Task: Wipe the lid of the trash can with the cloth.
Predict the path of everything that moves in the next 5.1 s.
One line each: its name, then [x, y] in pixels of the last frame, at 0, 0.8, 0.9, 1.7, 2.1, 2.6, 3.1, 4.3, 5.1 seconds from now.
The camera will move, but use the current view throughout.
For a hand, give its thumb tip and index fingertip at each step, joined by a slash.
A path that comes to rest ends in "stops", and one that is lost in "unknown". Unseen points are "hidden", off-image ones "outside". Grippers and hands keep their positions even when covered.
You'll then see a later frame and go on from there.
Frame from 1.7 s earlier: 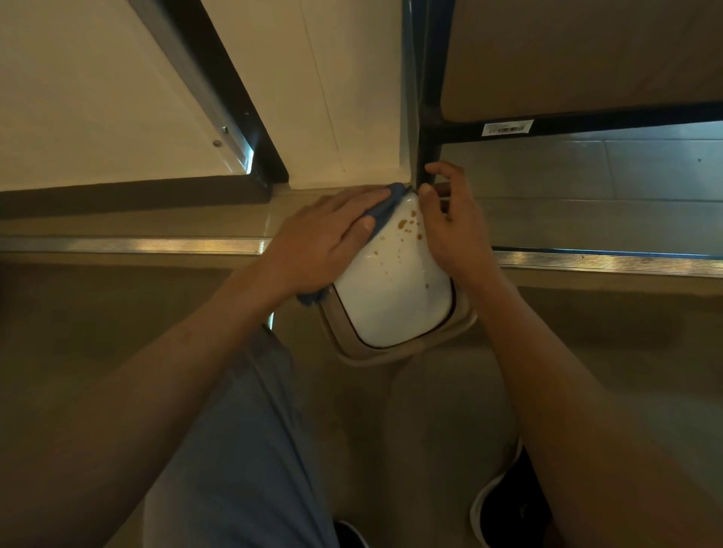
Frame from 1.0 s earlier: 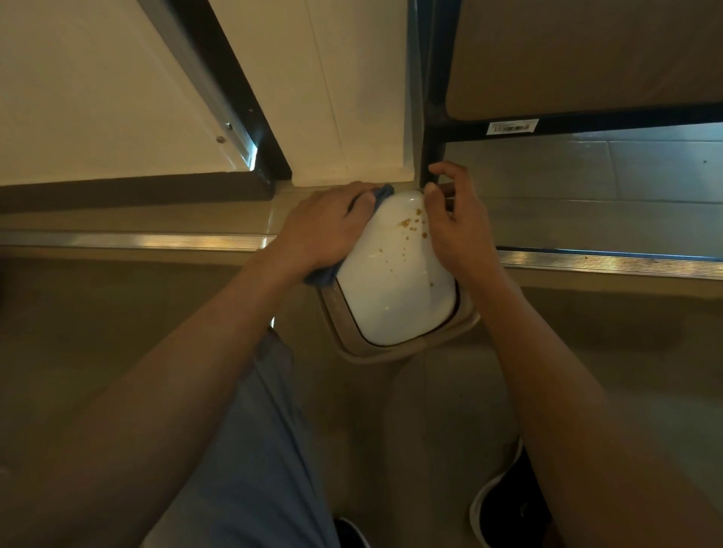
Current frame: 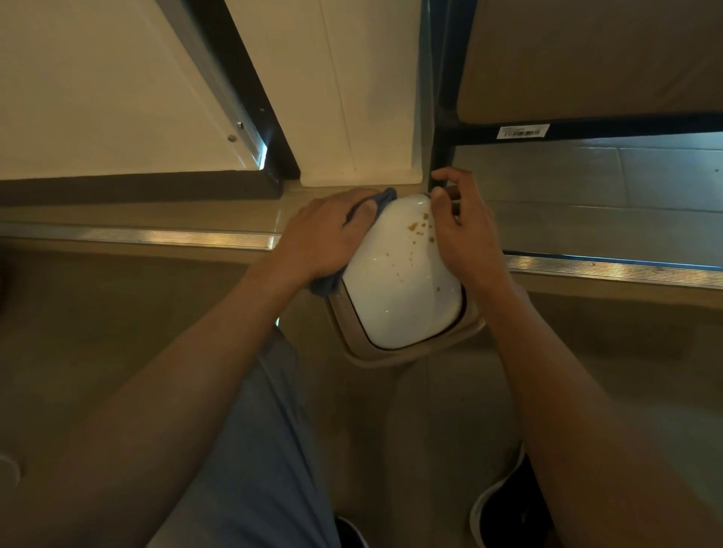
blue cloth: [348, 240] [381, 231] [371, 239] [367, 229] [353, 239] [356, 241] [356, 239] [375, 228] [362, 239]
left hand: [369, 199]/[381, 195] [417, 207]/[425, 183] [393, 222]/[404, 189] [394, 186]/[398, 191] [379, 195]/[388, 195] [380, 200]/[389, 187] [380, 199]/[389, 187] [411, 189]/[416, 178] [377, 222]/[389, 191]

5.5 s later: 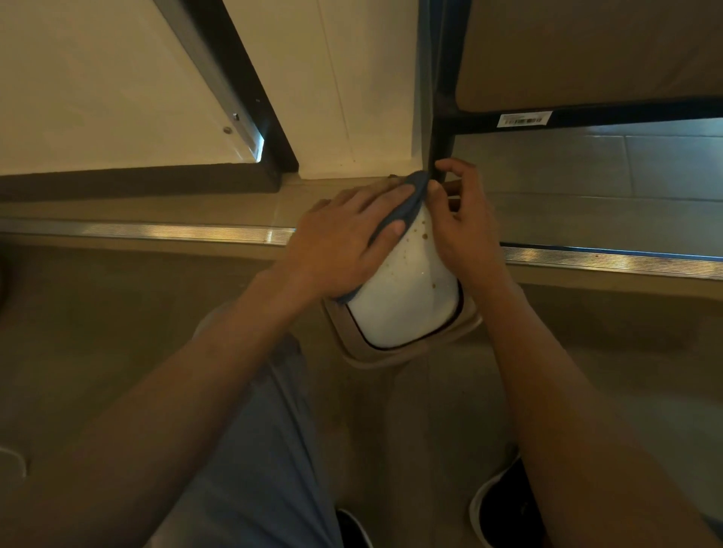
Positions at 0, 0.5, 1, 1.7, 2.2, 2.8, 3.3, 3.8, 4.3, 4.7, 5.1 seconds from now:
blue cloth: [378, 228] [378, 227] [374, 225] [345, 233] [353, 233] [356, 230] [356, 229] [358, 227] [359, 227] [360, 231] [371, 232]
left hand: [399, 220]/[404, 183] [398, 222]/[404, 185] [396, 218]/[402, 190] [361, 204]/[368, 189] [373, 211]/[378, 187] [376, 187]/[377, 186] [368, 189]/[372, 192] [378, 186]/[380, 186] [368, 185]/[372, 199] [366, 202]/[371, 194] [377, 228]/[386, 196]

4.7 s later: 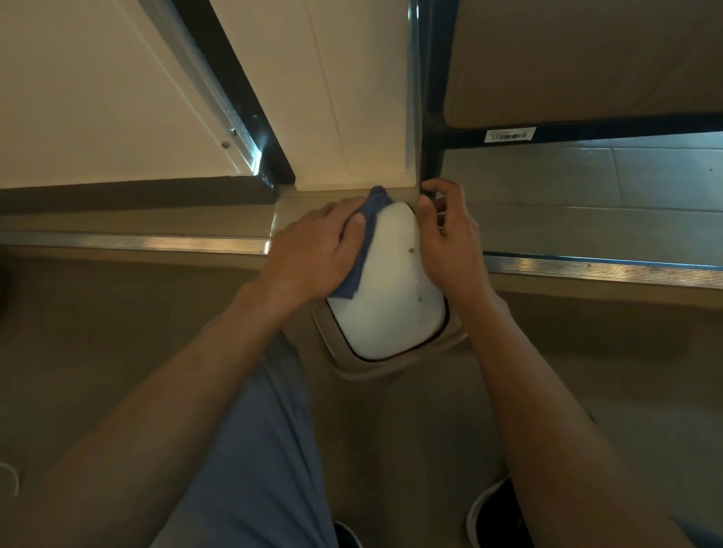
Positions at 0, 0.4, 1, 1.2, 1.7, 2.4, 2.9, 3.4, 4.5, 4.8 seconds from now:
blue cloth: [352, 242] [362, 243] [344, 246] [345, 244] [363, 241] [376, 244] [370, 250] [386, 250] [392, 240] [403, 272]
left hand: [358, 214]/[363, 206] [368, 239]/[377, 208] [326, 234]/[315, 220] [328, 225]/[320, 213] [349, 220]/[348, 191] [307, 248]/[292, 220] [304, 253]/[307, 227] [314, 243]/[317, 220] [333, 231]/[345, 214] [332, 229]/[343, 212]
right hand: [427, 196]/[426, 184] [426, 196]/[427, 184] [440, 196]/[430, 193] [460, 200]/[440, 199] [377, 198]/[378, 181] [407, 211]/[388, 199] [373, 214]/[386, 198] [395, 239]/[412, 204] [395, 197]/[400, 189] [413, 264]/[441, 230]

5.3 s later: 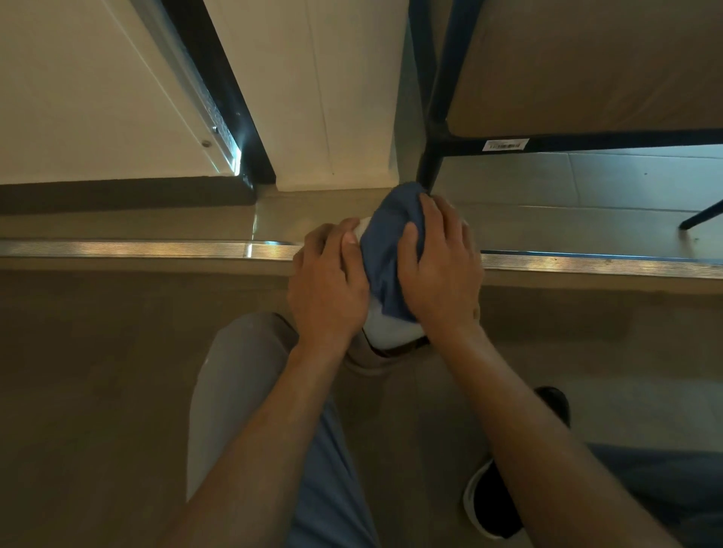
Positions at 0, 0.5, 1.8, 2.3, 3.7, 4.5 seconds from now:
blue cloth: [400, 249] [400, 235] [399, 236] [402, 242] [418, 240] [432, 262]
right hand: [409, 228]/[423, 204] [404, 188]/[406, 200] [401, 193]/[401, 185] [402, 208]/[397, 193] [434, 207]/[442, 196] [446, 261]/[471, 240]

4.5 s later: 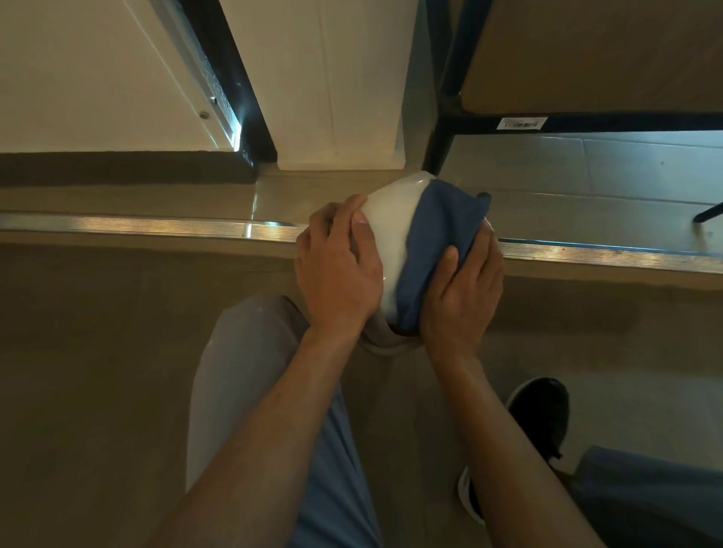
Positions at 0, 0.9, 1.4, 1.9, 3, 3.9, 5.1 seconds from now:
blue cloth: [438, 246] [428, 214] [435, 215] [459, 239] [450, 236] [460, 245] [456, 253]
left hand: [355, 218]/[357, 197] [358, 218]/[359, 196] [393, 200]/[383, 179] stops
right hand: [453, 246]/[480, 225] [441, 162]/[437, 170] [444, 160]/[437, 183] [475, 206]/[447, 216] [471, 198]/[446, 214] [476, 206]/[451, 213] [486, 223]/[460, 238]

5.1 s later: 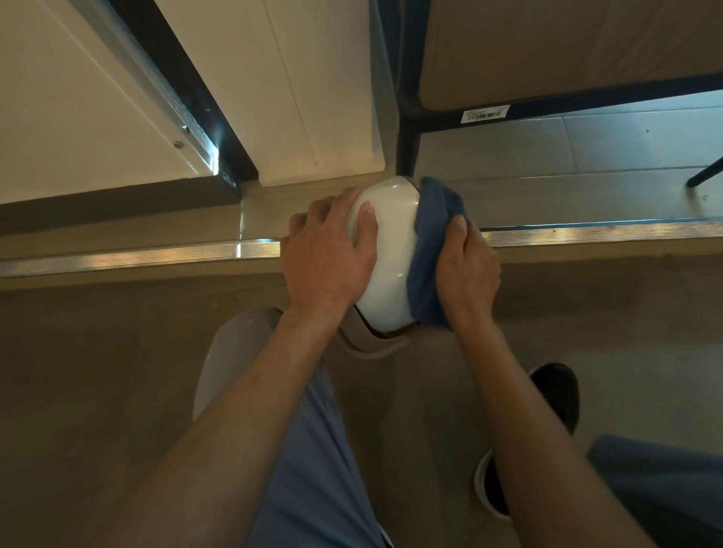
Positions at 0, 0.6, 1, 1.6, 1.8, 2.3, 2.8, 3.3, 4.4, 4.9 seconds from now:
blue cloth: [436, 251] [432, 239] [428, 232] [429, 226] [437, 236] [438, 247] [444, 253] [454, 280] [477, 265] [478, 268]
right hand: [461, 217]/[438, 235] [448, 197]/[426, 218] [442, 192]/[423, 215] [433, 182]/[414, 198] [448, 191]/[426, 210] [458, 208]/[440, 212] [472, 218]/[448, 224] [476, 249]/[452, 255] [448, 213]/[448, 231] [458, 227]/[448, 229]

